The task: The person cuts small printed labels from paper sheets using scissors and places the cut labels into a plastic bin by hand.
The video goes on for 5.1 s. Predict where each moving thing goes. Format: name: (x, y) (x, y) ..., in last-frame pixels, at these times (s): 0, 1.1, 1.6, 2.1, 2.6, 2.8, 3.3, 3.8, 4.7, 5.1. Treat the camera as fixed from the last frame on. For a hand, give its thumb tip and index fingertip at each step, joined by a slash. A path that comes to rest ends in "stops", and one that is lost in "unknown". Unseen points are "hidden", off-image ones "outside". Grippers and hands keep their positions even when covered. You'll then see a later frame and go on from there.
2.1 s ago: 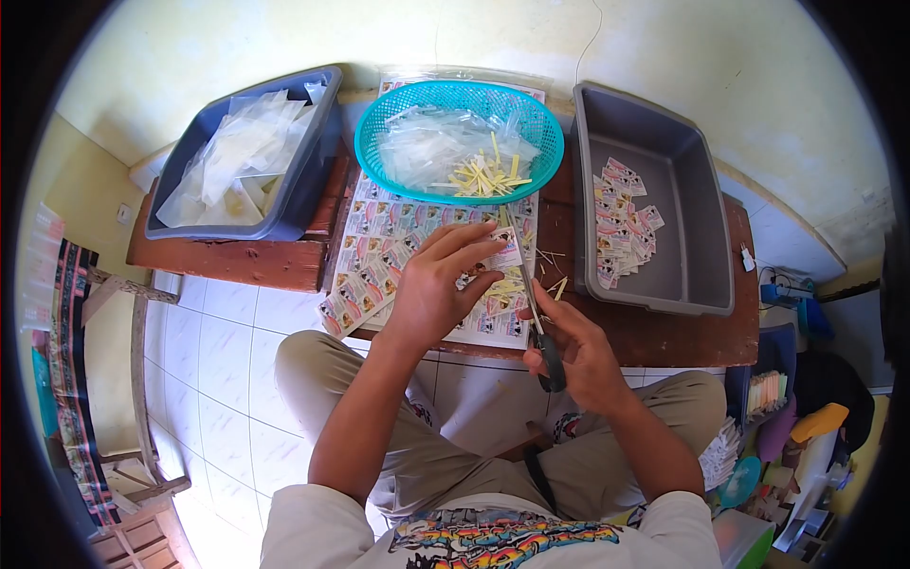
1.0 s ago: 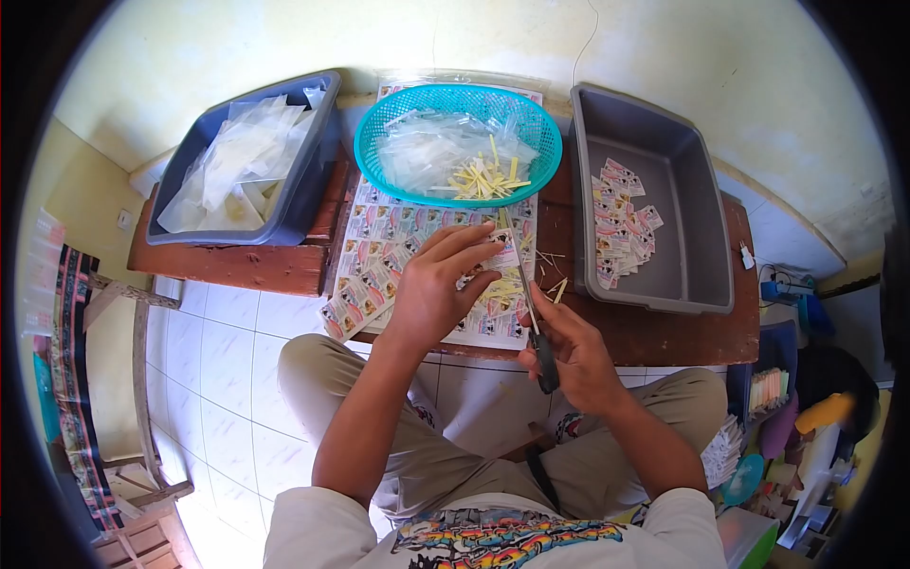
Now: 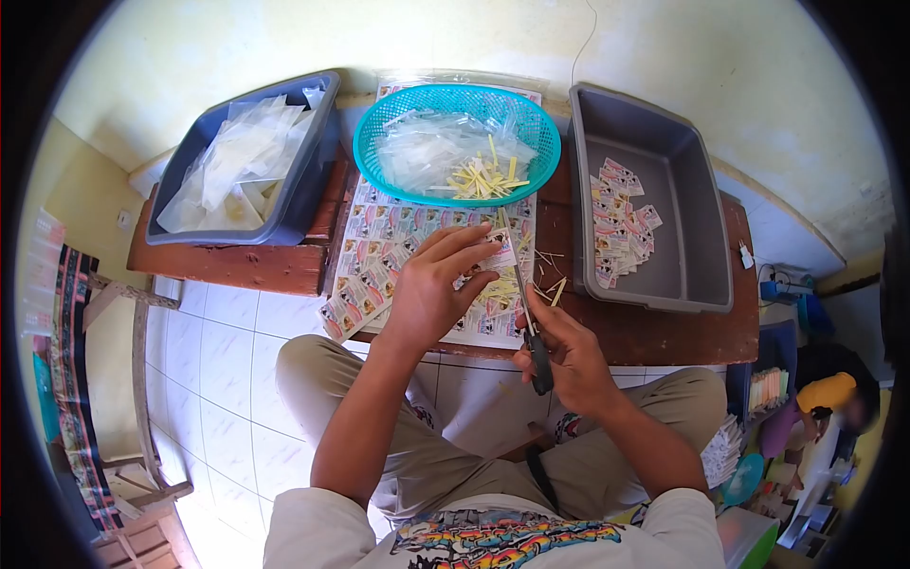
small printed label stack: (498, 250) (501, 252) (511, 254) (538, 263) (612, 289) (656, 255) (640, 224) (634, 224) (635, 224) (623, 219)
left hand: (490, 277)/(497, 244) (495, 275)/(501, 245) (505, 279)/(512, 248) (531, 291)/(543, 256) (601, 321)/(625, 294) (636, 290)/(660, 262) (629, 240)/(639, 216) (619, 241)/(627, 223) (625, 239)/(630, 219) (601, 217)/(600, 197)
right hand: (510, 360)/(524, 287) (531, 344)/(513, 298) (525, 346)/(510, 298) (565, 322)/(568, 291) (634, 308)/(636, 276) (665, 271)/(663, 248) (652, 231)/(652, 216) (641, 234)/(644, 220) (642, 237)/(648, 221) (619, 221)/(628, 193)

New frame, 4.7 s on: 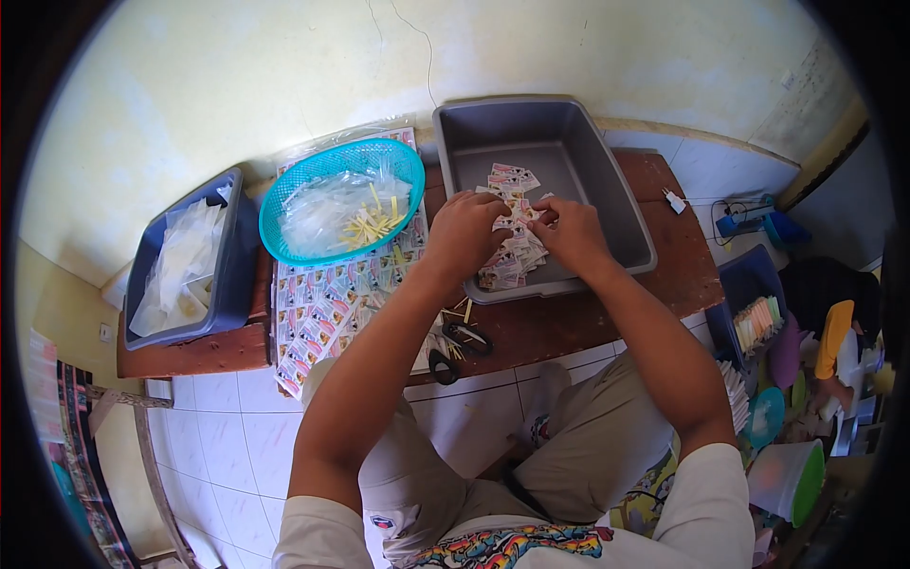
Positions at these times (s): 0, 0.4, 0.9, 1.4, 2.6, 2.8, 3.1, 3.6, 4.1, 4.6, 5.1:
small printed label stack: (519, 216) (504, 216) (485, 216) stops
long strip of printed labels: (316, 343) (316, 343) (316, 343) (319, 336) (343, 338) (346, 339) (349, 338) (346, 333) (333, 324) (334, 312) (348, 319)
left hand: (507, 235)/(506, 214) (449, 227)/(441, 208) (336, 311)/(324, 293) (342, 329)/(308, 297) (364, 361)/(344, 327) (363, 362)/(344, 328) (366, 357)/(347, 325) (363, 353)/(344, 321) (346, 341)/(322, 312) (347, 331)/(322, 301) (369, 340)/(345, 307)
right hand: (530, 226)/(533, 208) (464, 223)/(467, 194) (366, 301)/(363, 274) (356, 319)/(351, 290) (388, 326)/(381, 284) (420, 350)/(412, 301) (443, 369)/(433, 320) (447, 365)/(420, 323) (442, 377)/(425, 318) (418, 393)/(403, 326) (412, 390)/(398, 323)

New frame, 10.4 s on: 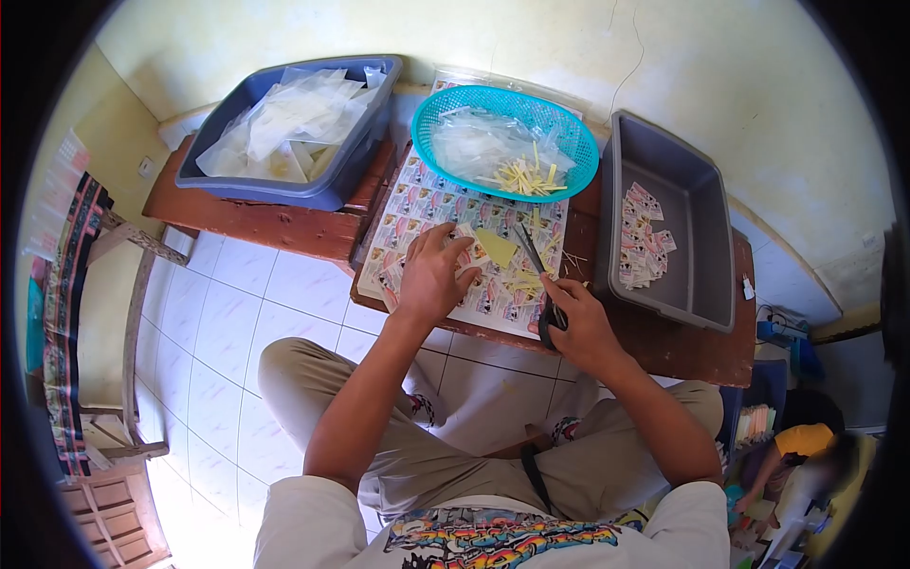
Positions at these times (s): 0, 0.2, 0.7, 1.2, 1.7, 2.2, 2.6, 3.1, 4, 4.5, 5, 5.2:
long strip of printed labels: (437, 267) (431, 265) (424, 259) (408, 266) stops
small yellow-backed label stack: (496, 248) (496, 248) (496, 248) (496, 248) (499, 249) (498, 255) (513, 252) (537, 266) (514, 262) (517, 261) (516, 259) (511, 254)
left hand: (472, 271)/(469, 239) (467, 265)/(463, 234) (467, 258)/(461, 228) (484, 262)/(497, 227) (487, 261)/(499, 230) (493, 259)/(500, 239) (497, 258)/(499, 249) (518, 285)/(528, 268) (510, 277)/(512, 248) (516, 277)/(514, 248) (515, 274)/(514, 247) (511, 269)/(509, 242)
right hand: (540, 329)/(544, 274) (552, 323)/(549, 276) (549, 318)/(547, 270) (534, 297)/(537, 257) (509, 270)/(516, 243) (515, 257)/(521, 250) (525, 258)/(531, 249) (552, 263)/(556, 242) (540, 306)/(550, 271) (543, 318)/(557, 273) stops

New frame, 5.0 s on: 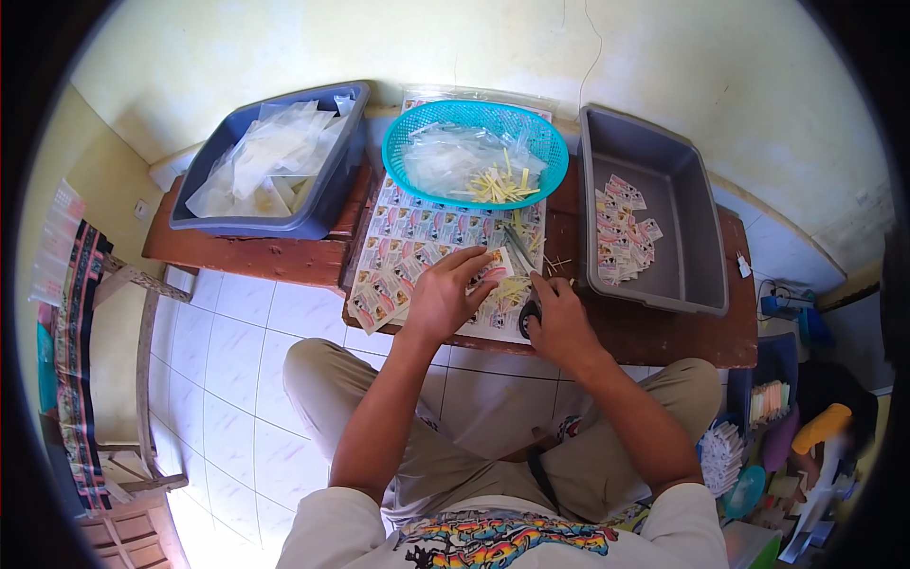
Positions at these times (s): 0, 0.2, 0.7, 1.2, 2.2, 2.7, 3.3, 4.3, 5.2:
black-handled scissors: (530, 275) (530, 278) (526, 293) (519, 294) (517, 294) (513, 293) (511, 295) (513, 287) (517, 283)
small yellow-backed label stack: (492, 267) (486, 263) (487, 249) (490, 252) (491, 253) (490, 254) (490, 254) (488, 258) (489, 262)
right hand: (530, 320)/(537, 276) (528, 325)/(536, 276) (518, 341)/(527, 275) (516, 341)/(521, 275) (515, 337)/(521, 276) (513, 336)/(519, 276) (512, 339)/(519, 279) (514, 336)/(521, 278) (530, 332)/(524, 283)

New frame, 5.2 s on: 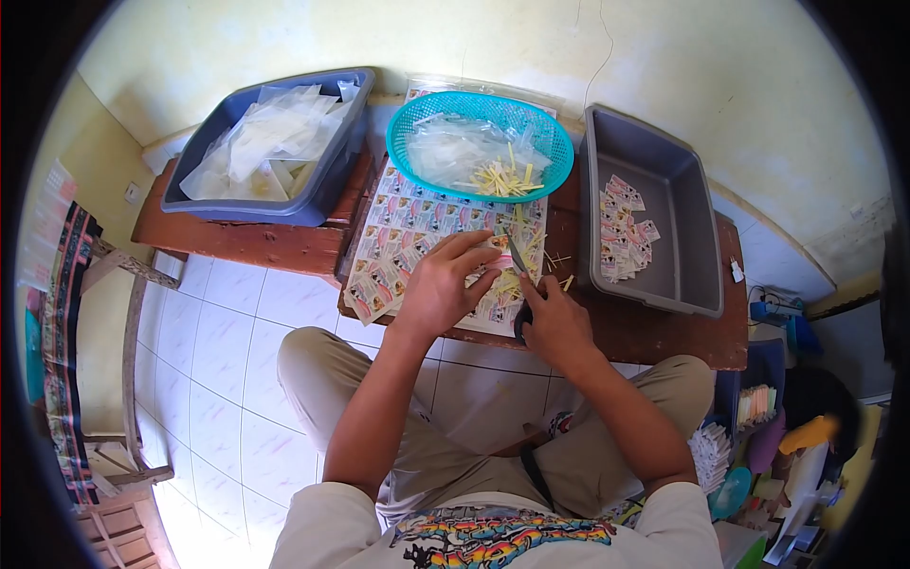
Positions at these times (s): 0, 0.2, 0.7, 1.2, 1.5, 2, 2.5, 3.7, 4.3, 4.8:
small yellow-backed label stack: (495, 255) (496, 255) (497, 258) (515, 273) (513, 255) (505, 248) (504, 245) (497, 235) (484, 228) (482, 222)
left hand: (494, 270)/(498, 252) (496, 271)/(497, 253) (495, 276)/(500, 255) (504, 293)/(516, 268) (496, 275)/(507, 249) (488, 260)/(494, 233) (487, 254)/(489, 231) (488, 250)/(486, 233) (479, 244)/(475, 226) (478, 239)/(471, 222)
right hand: (530, 327)/(525, 278) (526, 328)/(524, 278) (524, 305)/(526, 265) (524, 273)/(523, 249) (526, 262)/(524, 241) (515, 266)/(516, 238) (517, 261)/(517, 238) (521, 330)/(527, 281) (524, 332)/(536, 270) (517, 336)/(525, 263)

